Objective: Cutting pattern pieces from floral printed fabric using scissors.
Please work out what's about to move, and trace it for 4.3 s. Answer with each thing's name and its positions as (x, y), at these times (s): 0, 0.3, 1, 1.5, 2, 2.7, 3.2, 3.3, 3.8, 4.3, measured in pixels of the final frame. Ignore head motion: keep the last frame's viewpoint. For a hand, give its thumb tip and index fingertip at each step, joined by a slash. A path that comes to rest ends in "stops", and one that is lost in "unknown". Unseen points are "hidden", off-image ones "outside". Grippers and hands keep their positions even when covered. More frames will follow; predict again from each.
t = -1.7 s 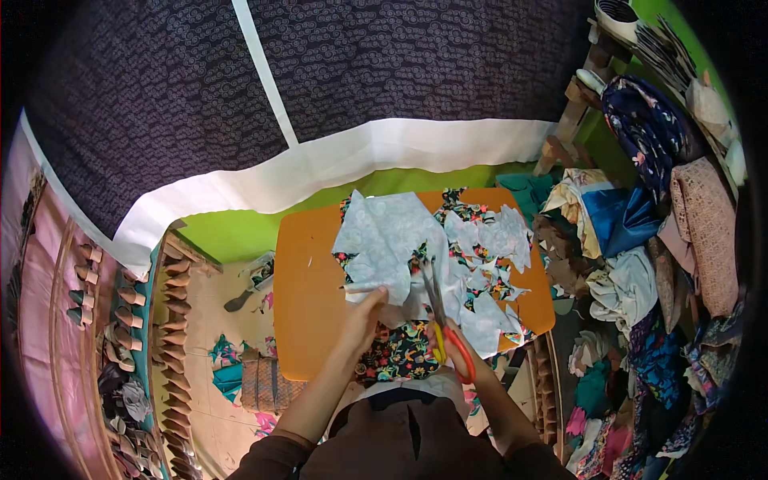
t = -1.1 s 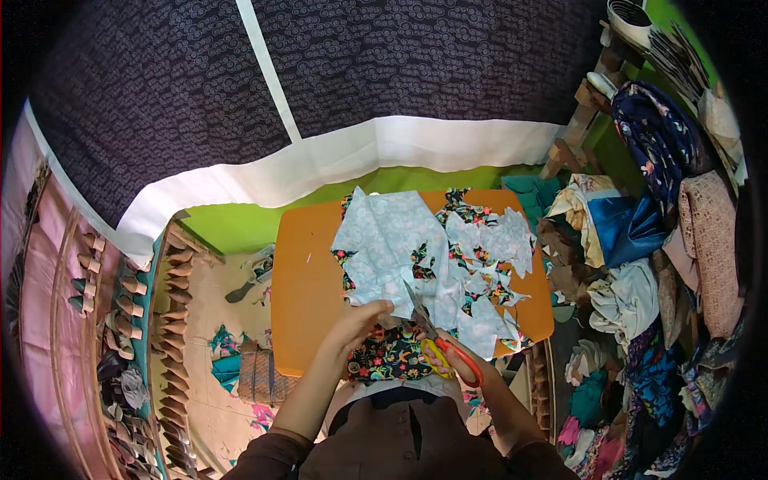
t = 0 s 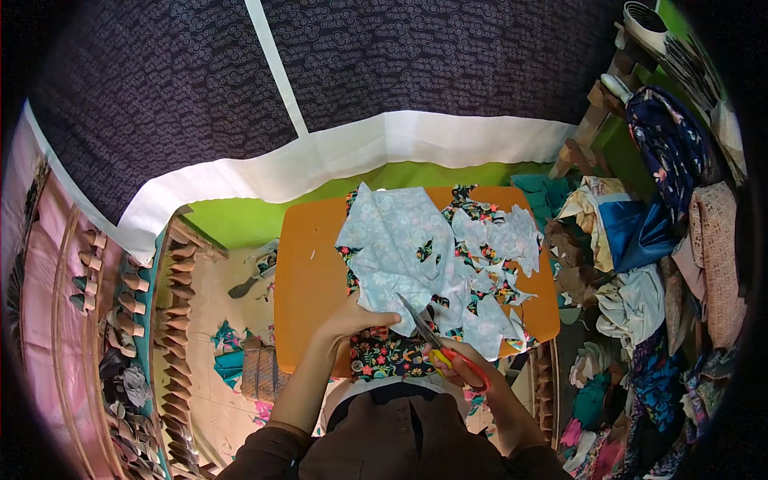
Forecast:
left hand: (400, 322)/(391, 290) (405, 326)/(396, 298) (399, 331)/(398, 299) (400, 339)/(405, 305) (408, 338)/(412, 304) (418, 338)/(417, 303) (408, 288)/(410, 298) (408, 289)/(408, 301) (407, 301)/(406, 308) (395, 306)/(398, 300)
right hand: (454, 353)/(423, 350) (452, 355)/(420, 345) (452, 354)/(421, 348) (454, 357)/(418, 352) (456, 358)/(421, 351) (440, 352)/(411, 361) (460, 351)/(426, 345) (461, 350)/(428, 345) (462, 347)/(429, 344) (449, 359)/(428, 350)

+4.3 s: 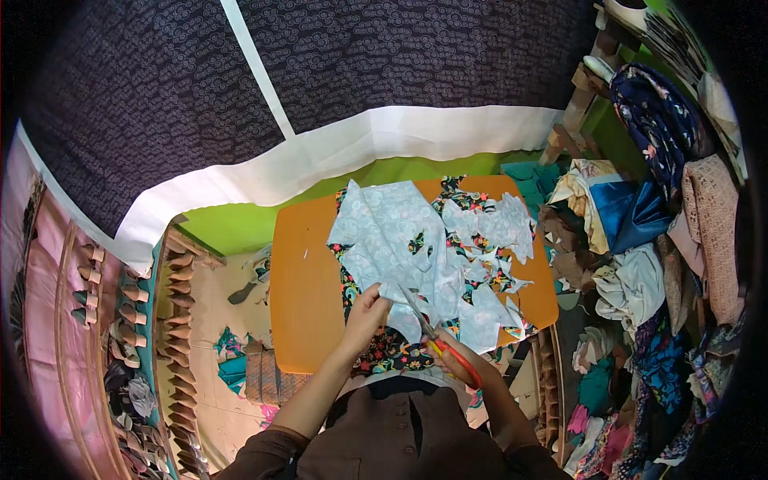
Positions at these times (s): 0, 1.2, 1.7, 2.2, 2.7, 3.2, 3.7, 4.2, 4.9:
left hand: (388, 298)/(392, 292) (398, 301)/(384, 290) (387, 300)/(374, 286) (393, 297)/(374, 282) (395, 292)/(379, 279) (379, 267)/(398, 276) (383, 275)/(391, 273) (407, 305)/(400, 282) (417, 311)/(410, 276)
right hand: (445, 349)/(424, 341) (432, 359)/(418, 347) (433, 357)/(411, 349) (443, 355)/(413, 349) (441, 347)/(412, 343) (437, 360)/(418, 353) (445, 353)/(419, 353) (444, 359)/(423, 340) (447, 349)/(419, 338)

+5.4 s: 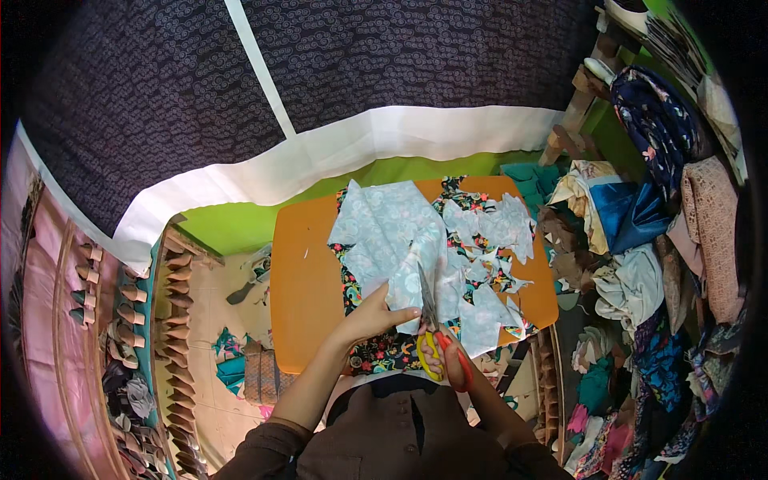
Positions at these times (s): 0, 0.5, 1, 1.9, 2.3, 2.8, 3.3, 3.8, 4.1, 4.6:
red and yellow handled scissors: (433, 324) (435, 323) (441, 321) (443, 327) (446, 328) (441, 330) (438, 329) (438, 330) (445, 333) (448, 333)
left hand: (421, 314)/(412, 278) (420, 316)/(410, 280) (417, 324)/(409, 286) (408, 340)/(388, 307) (404, 340)/(387, 309) (416, 294)/(409, 296) (423, 300)/(415, 294) (418, 301)/(412, 290) (416, 303)/(413, 283) (418, 318)/(416, 302)
right hand: (453, 342)/(420, 336) (454, 339)/(425, 332) (452, 343)/(433, 327) (463, 346)/(433, 337) (458, 344)/(438, 338) (451, 349)/(430, 339) (459, 349)/(425, 337) (457, 346)/(428, 339) (458, 347)/(434, 341) (450, 338)/(434, 338)

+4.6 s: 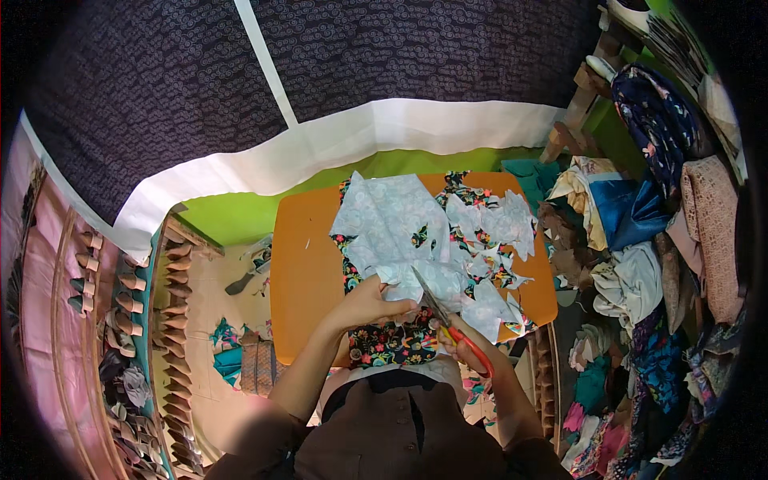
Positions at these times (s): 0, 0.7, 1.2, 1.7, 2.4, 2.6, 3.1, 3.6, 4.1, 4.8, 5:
red and yellow handled scissors: (445, 323) (445, 324) (435, 324) (435, 325) (428, 326) (430, 327) (426, 324) (448, 287) (436, 288) (414, 283) (438, 258)
large floral fabric sheet with pale reverse: (396, 241) (389, 237) (385, 232) (384, 231) (384, 233) (386, 231) (376, 235) stops
small pale floral fabric cutout: hidden hidden hidden hidden hidden hidden (395, 308) (387, 286) (401, 298) (373, 283) (386, 292)
left hand: (415, 305)/(414, 291) (399, 290)/(399, 279) (399, 302)/(396, 299) (396, 302)/(391, 299) (401, 308)/(399, 301) (402, 309)/(399, 302) (407, 310)/(400, 305) (390, 272)/(397, 263) (396, 282)/(401, 258) (359, 277)/(363, 260) (366, 292)/(374, 274)
right hand: (447, 327)/(431, 328) (461, 343)/(439, 334) (443, 344)/(427, 329) (441, 343)/(432, 337) (452, 338)/(422, 340) (454, 338)/(424, 343) (454, 330)/(419, 337) (448, 300)/(436, 295) (415, 324)/(417, 301) (400, 293)/(401, 288) (413, 281)/(425, 259)

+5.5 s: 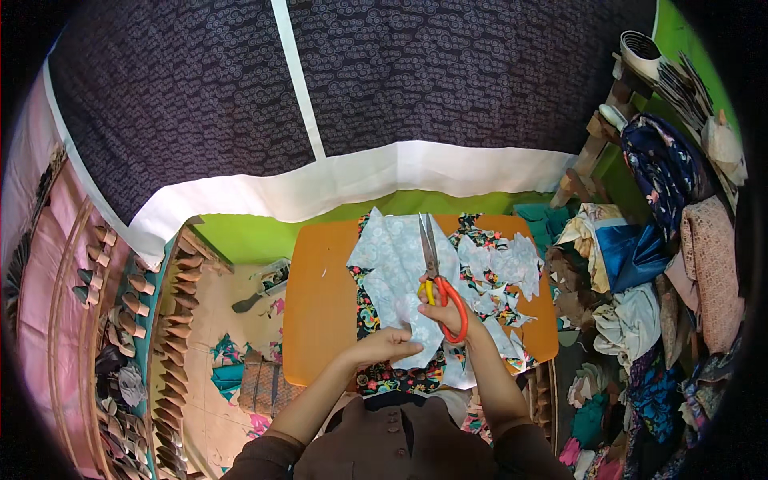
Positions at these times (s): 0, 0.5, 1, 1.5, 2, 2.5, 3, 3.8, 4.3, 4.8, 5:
red and yellow handled scissors: (433, 274) (441, 281) (458, 235) (448, 256) (448, 273) (444, 274) (447, 277) (453, 280) (454, 282) (461, 285) (461, 287)
small pale floral fabric cutout: (414, 340) (394, 254) (408, 232) (377, 199) (392, 198) (389, 202) (387, 199) (402, 205) (411, 210) (421, 216) (419, 218)
left hand: (422, 344)/(409, 354) (387, 257)/(401, 256) (405, 240)/(401, 261) (405, 224)/(385, 209) (418, 215)/(407, 219) (410, 222)/(395, 210) (413, 213)/(396, 220) (426, 226)/(410, 226) (432, 237)/(417, 223) (440, 246)/(425, 222) (440, 250)/(424, 223)
right hand: (419, 309)/(421, 280) (429, 307)/(434, 282) (430, 258)/(439, 242) (454, 285)/(433, 254) (446, 311)/(429, 265) (455, 312)/(428, 272) (466, 304)/(431, 283) (466, 311)/(438, 286) (466, 310)/(442, 290) (481, 314)/(446, 295) (484, 311)/(445, 297)

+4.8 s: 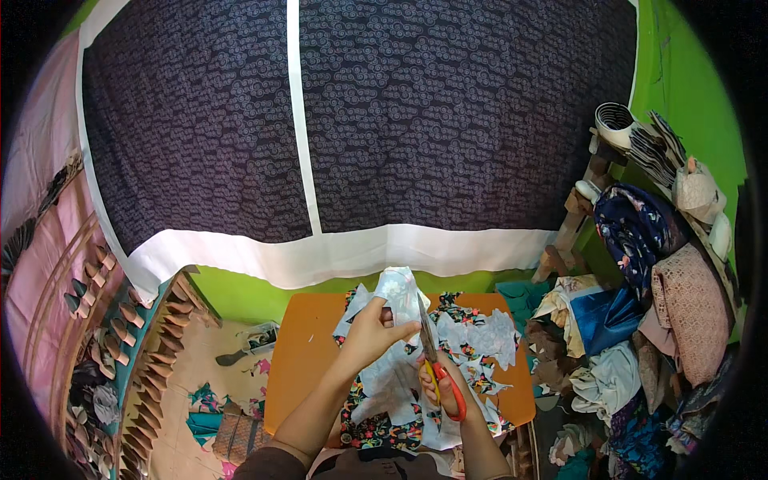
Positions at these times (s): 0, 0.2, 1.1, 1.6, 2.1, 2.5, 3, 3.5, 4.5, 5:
small pale floral fabric cutout: (400, 296) (398, 298) (401, 299) (398, 300) (397, 302) (387, 297) (387, 299) (389, 301) stops
left hand: (415, 322)/(403, 302) (414, 325)/(403, 303) (421, 319)/(405, 312) (420, 317)/(405, 309) (419, 329)/(397, 327) (413, 315)/(402, 312) (418, 320)/(404, 317) (413, 328)/(402, 316) (415, 336)/(387, 273) (411, 324)/(379, 273)

